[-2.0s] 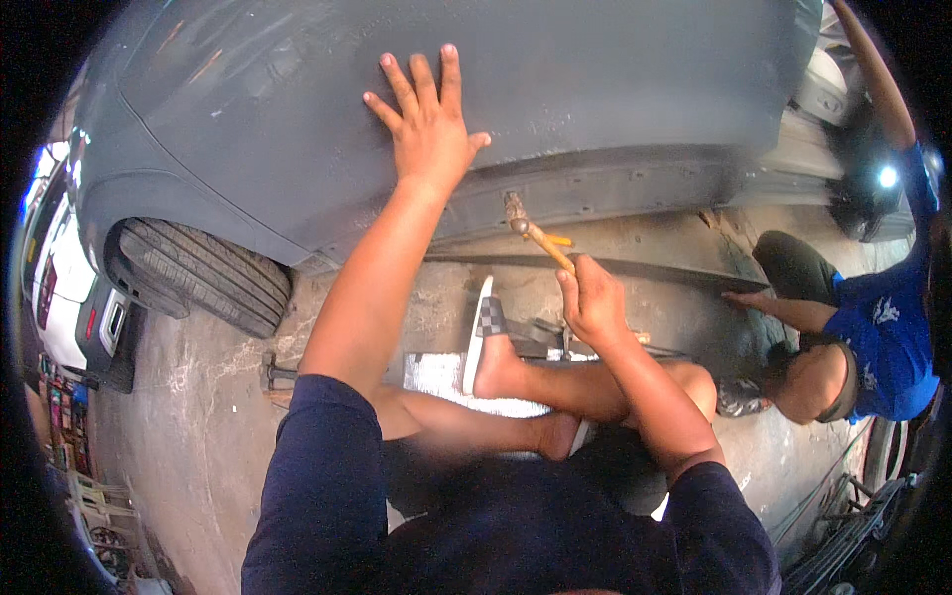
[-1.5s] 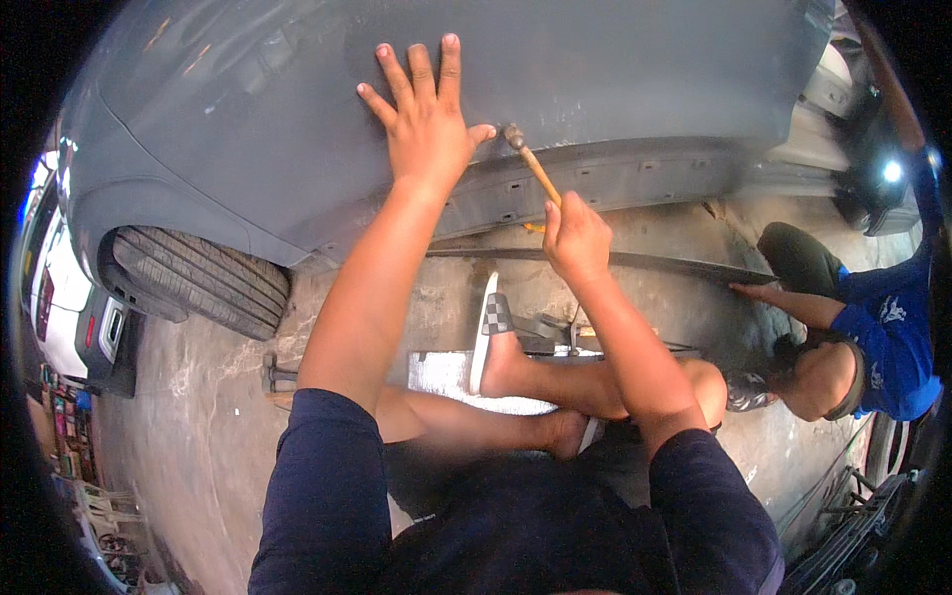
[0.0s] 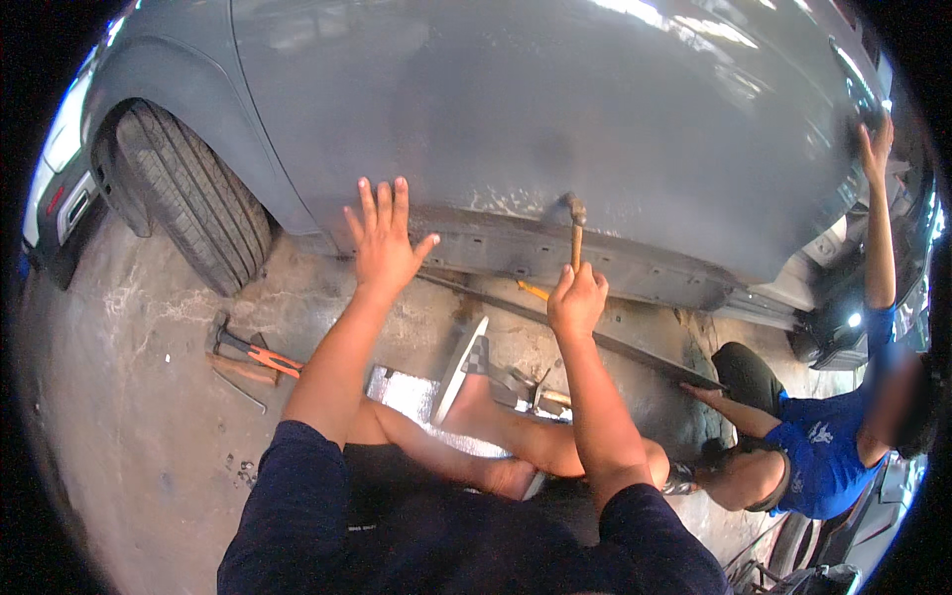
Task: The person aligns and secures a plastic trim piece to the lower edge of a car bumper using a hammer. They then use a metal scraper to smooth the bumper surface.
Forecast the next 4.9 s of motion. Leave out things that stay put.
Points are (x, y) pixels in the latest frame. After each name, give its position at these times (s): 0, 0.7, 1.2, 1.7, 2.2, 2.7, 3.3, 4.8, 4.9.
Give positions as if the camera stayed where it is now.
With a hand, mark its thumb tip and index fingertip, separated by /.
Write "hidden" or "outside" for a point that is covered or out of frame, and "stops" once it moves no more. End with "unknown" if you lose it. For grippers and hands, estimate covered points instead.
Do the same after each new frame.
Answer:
small wooden-handled ball-peen hammer: (577, 241) (577, 318) (583, 326) (578, 326) (537, 108) (493, 73) (583, 98) (465, 106) (469, 107)
left hand: (431, 235)/(398, 178) (389, 9)/outside (459, 83)/(390, 29) (501, 56)/outside (461, 129)/(411, 64) (468, 130)/(418, 64) (462, 127)/(412, 63) (420, 186)/(372, 132) (425, 186)/(376, 131)
right hand: (567, 269)/(572, 277) (574, 347)/(578, 348) (575, 355)/(575, 360) (571, 357)/(574, 362) (540, 149)/(553, 146) (506, 119)/(524, 123) (561, 135)/(573, 146) (502, 142)/(522, 141) (501, 134)/(524, 136)

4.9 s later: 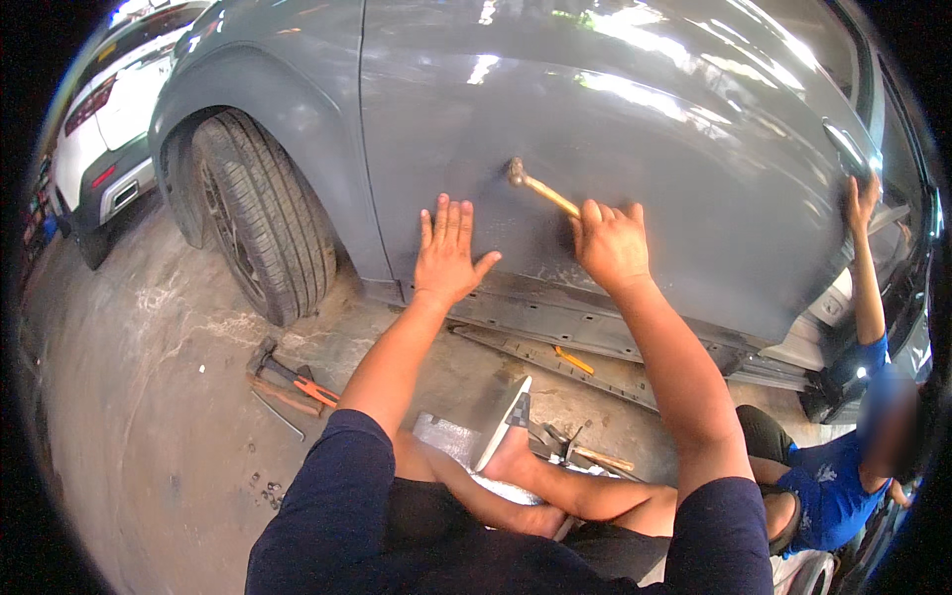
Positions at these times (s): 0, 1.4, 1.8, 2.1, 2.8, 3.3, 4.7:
small wooden-handled ball-peen hammer: (547, 193) (443, 103) (424, 121) (436, 110) (472, 121) (408, 180) (591, 422)
right hand: (571, 218)/(588, 221) (472, 133)/(497, 133) (459, 142)/(480, 141) (470, 137)/(492, 138) (496, 153)/(518, 155) (451, 200)/(463, 184) (595, 440)/(603, 444)

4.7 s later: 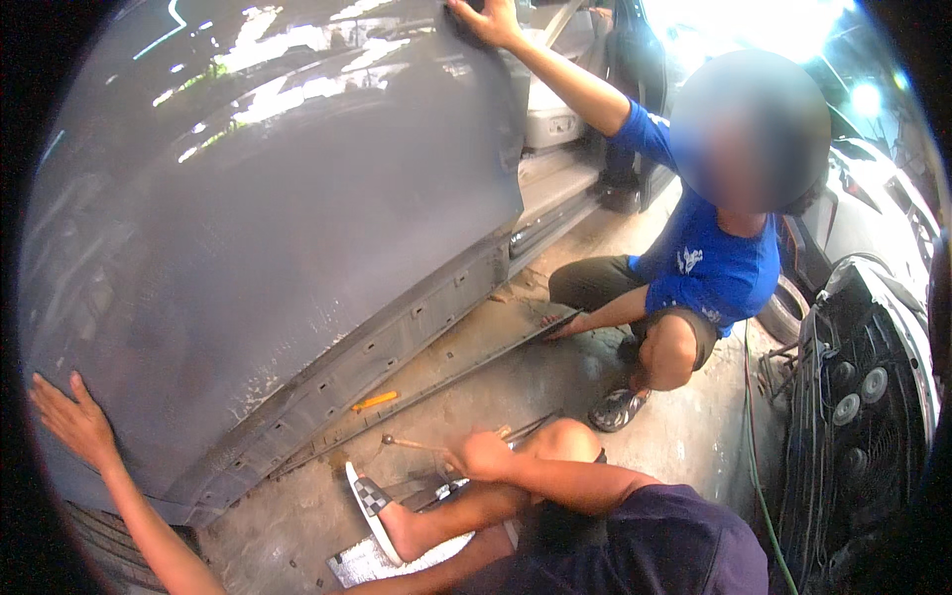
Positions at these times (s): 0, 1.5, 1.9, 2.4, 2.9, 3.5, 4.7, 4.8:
small wooden-handled ball-peen hammer: (424, 448) (421, 470) (421, 470) (427, 467) (425, 469) (281, 398) (54, 309) (53, 332)
right hand: (444, 458)/(455, 449) (438, 476)/(450, 464) (439, 478)/(449, 464) (451, 464)/(451, 447) (447, 467)/(447, 456) (303, 421)/(314, 413) (87, 334)/(92, 312) (82, 347)/(85, 324)

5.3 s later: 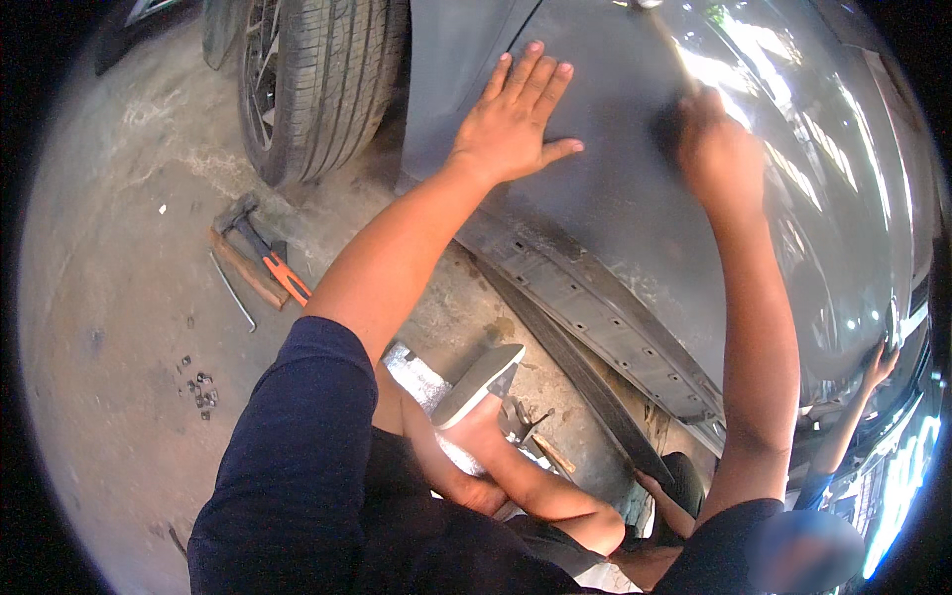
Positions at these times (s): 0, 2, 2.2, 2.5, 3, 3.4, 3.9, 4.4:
small wooden-handled ball-peen hammer: (672, 52) (549, 434) (548, 433) (549, 443) (540, 439) (556, 391) (555, 117) (572, 53)
left hand: (582, 147)/(565, 62) (546, 123)/(557, 65) unknown
right hand: (683, 99)/(704, 108) (552, 457)/(554, 451) (553, 456)/(553, 448) (553, 457)/(553, 449) (543, 457)/(548, 444) (573, 417)/(580, 411) (595, 170)/(618, 174) (601, 104)/(625, 117)

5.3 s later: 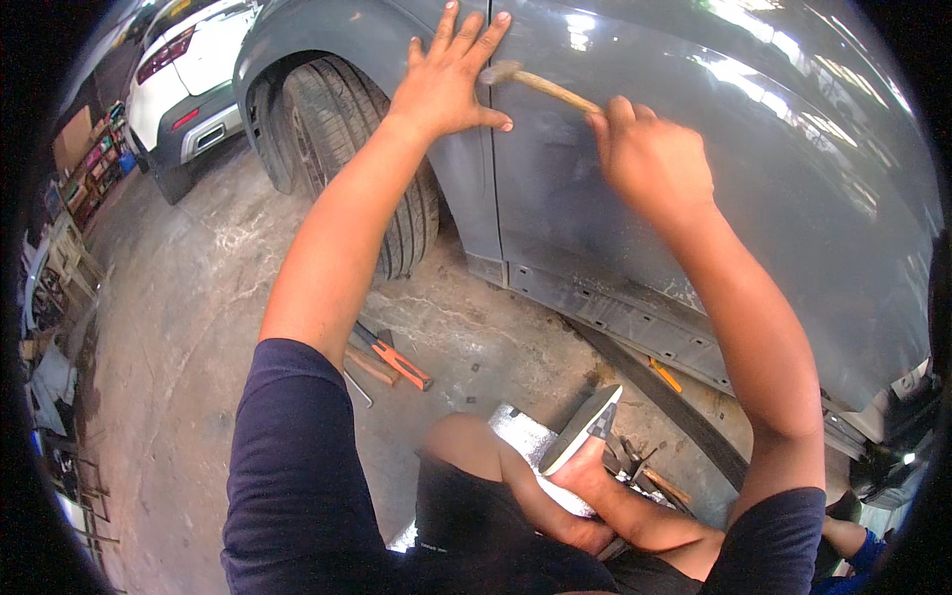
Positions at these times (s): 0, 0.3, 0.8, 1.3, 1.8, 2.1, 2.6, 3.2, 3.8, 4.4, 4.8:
small wooden-handled ball-peen hammer: (553, 91) (556, 83) (572, 53) (611, 59) (663, 417) (669, 477) (673, 453) hidden hidden (675, 462) (675, 462)
flat bent metal scraper: hidden hidden hidden hidden hidden hidden hidden (659, 464) (664, 399) (506, 106) (498, 94)
left hand: (500, 127)/(507, 19) (500, 125)/(501, 16) (506, 120)/(503, 17) (498, 119)/(492, 14) (461, 248)/(490, 194) (465, 334)/(476, 306) (662, 538)/(705, 498) (645, 458)/(668, 438) (659, 471)/(665, 427) (509, 158)/(483, 121) (522, 144)/(509, 112)
right hand: (594, 121)/(623, 123) (597, 114)/(625, 121) (604, 84)/(636, 94) (623, 76)/(650, 90) (677, 436)/(689, 429) (679, 480)/(690, 479) (669, 478)/(669, 474) (659, 484)/(661, 480) (693, 470)/(682, 468) (617, 467)/(613, 461) (617, 473)/(610, 468)

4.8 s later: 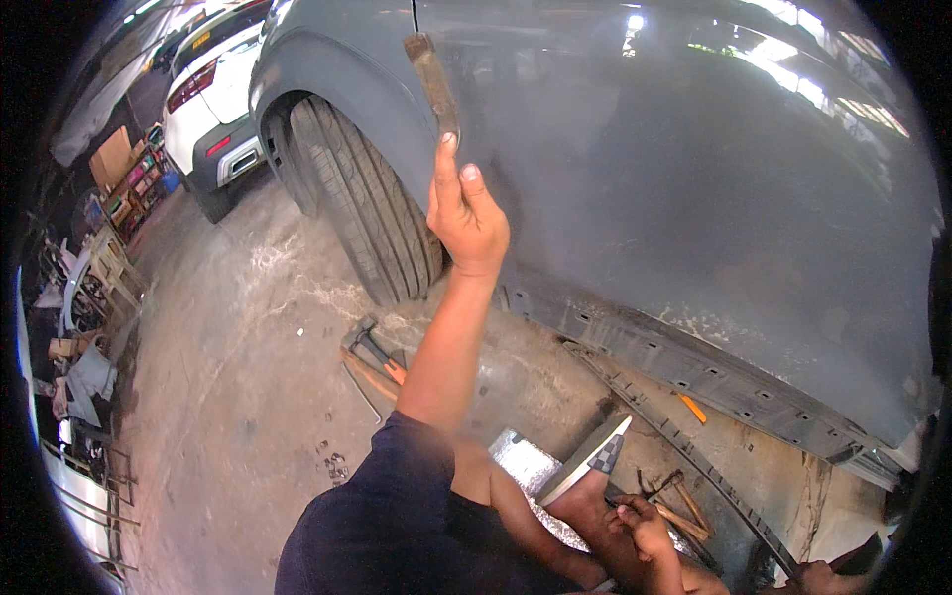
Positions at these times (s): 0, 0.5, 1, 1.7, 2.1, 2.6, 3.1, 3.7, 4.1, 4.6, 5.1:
flat bent metal scraper: (443, 116) (457, 112) (474, 113) (518, 112) (503, 105) (489, 119) (504, 115) (502, 113) (455, 126) (516, 115) (510, 116)
left hand: (477, 165)/(459, 133) (483, 153)/(462, 125) (492, 153)/(476, 123) (529, 161)/(518, 128) (516, 153)/(499, 122) (499, 162)/(481, 131) (505, 175)/(495, 132) (509, 176)/(495, 129) (502, 183)/(487, 136) (513, 178)/(500, 133) (509, 172)/(495, 127)
right hand: (619, 509)/(615, 502) (625, 509)/(622, 503) (625, 510)/(620, 506) (627, 508)/(622, 504) (630, 508)/(625, 503) (632, 504)/(626, 505) (632, 504)/(628, 500) (639, 499)/(630, 495) (636, 499)/(629, 499) (631, 499)/(624, 495) (629, 504)/(622, 499)

